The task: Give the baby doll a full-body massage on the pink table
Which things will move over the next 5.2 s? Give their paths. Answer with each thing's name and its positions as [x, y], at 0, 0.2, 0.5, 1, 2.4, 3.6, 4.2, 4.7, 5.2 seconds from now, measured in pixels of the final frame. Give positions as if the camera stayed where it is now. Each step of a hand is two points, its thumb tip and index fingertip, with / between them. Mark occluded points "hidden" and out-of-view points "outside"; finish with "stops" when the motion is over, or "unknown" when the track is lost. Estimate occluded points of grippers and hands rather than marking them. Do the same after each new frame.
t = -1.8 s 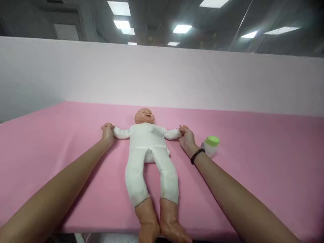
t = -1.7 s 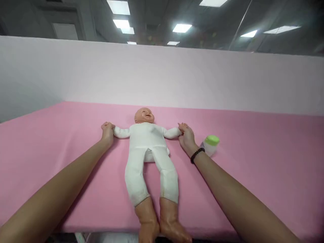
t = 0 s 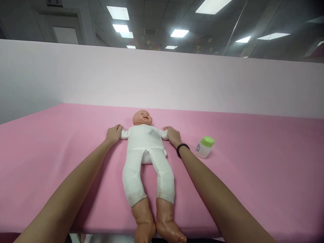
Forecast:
left hand: [121, 126]/[124, 129] [121, 125]/[121, 124] [116, 122]/[110, 118] [123, 153]/[127, 151] [119, 126]/[123, 128] [117, 149]/[125, 153] [113, 118]/[108, 119] [115, 123]/[118, 128] [115, 125]/[116, 126]
right hand: [168, 128]/[163, 129] [166, 127]/[165, 127] [171, 121]/[174, 117] [175, 155]/[167, 152] [169, 129]/[166, 133] [175, 153]/[172, 150] [174, 119]/[176, 117] [172, 122]/[166, 128] [172, 123]/[167, 128]

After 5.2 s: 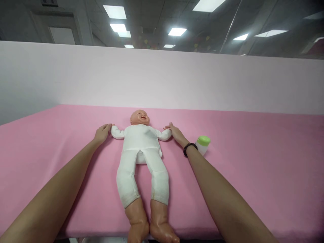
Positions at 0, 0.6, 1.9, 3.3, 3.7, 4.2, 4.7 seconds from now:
left hand: [112, 125]/[113, 127] [113, 136]/[115, 131] [105, 119]/[106, 120] [107, 119]/[106, 117] [117, 126]/[104, 117] [110, 130]/[99, 127] [117, 137]/[107, 132]
right hand: [169, 122]/[164, 128] [171, 136]/[169, 131] [170, 119]/[169, 122] [172, 120]/[172, 119] [165, 131]/[171, 116] [168, 130]/[179, 126] [168, 132]/[178, 127]

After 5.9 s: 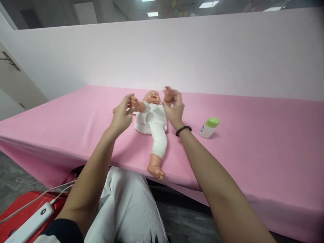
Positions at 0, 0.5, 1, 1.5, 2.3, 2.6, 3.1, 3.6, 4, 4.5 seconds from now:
left hand: [134, 110]/[136, 97] [112, 143]/[105, 131] [136, 116]/[133, 107] [111, 158]/[102, 148] [108, 156]/[103, 146] [112, 161]/[106, 152] [130, 116]/[131, 109] [110, 146]/[106, 140] [143, 118]/[141, 111] [115, 154]/[107, 146]
right hand: [164, 104]/[169, 91] [184, 104]/[193, 99] [162, 106]/[162, 93] [188, 107]/[192, 105] [189, 104]/[190, 99] [186, 103]/[190, 97] [153, 110]/[150, 101] [188, 105]/[190, 100] [156, 109]/[154, 99] [189, 98]/[195, 93]

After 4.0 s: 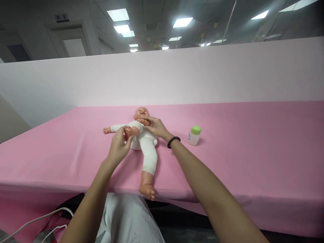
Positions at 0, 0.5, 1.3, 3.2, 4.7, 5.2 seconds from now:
baby doll with white cloth body: [143, 136] [142, 137] [141, 137] [139, 137] [137, 137] [136, 135]
left hand: [132, 135]/[130, 129] [107, 178]/[98, 171] [101, 180]/[96, 173] [109, 125]/[106, 128] [113, 121]/[110, 121] [131, 130]/[133, 125]
right hand: [144, 125]/[141, 116] [172, 111]/[176, 107] unknown

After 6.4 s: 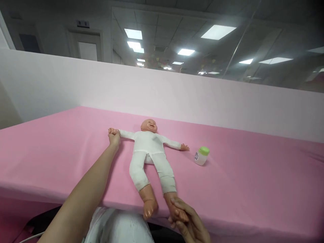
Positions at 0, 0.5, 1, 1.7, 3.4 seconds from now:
left hand: [118, 130]/[116, 131] [135, 135]/[138, 131] [130, 132]/[129, 128] unknown

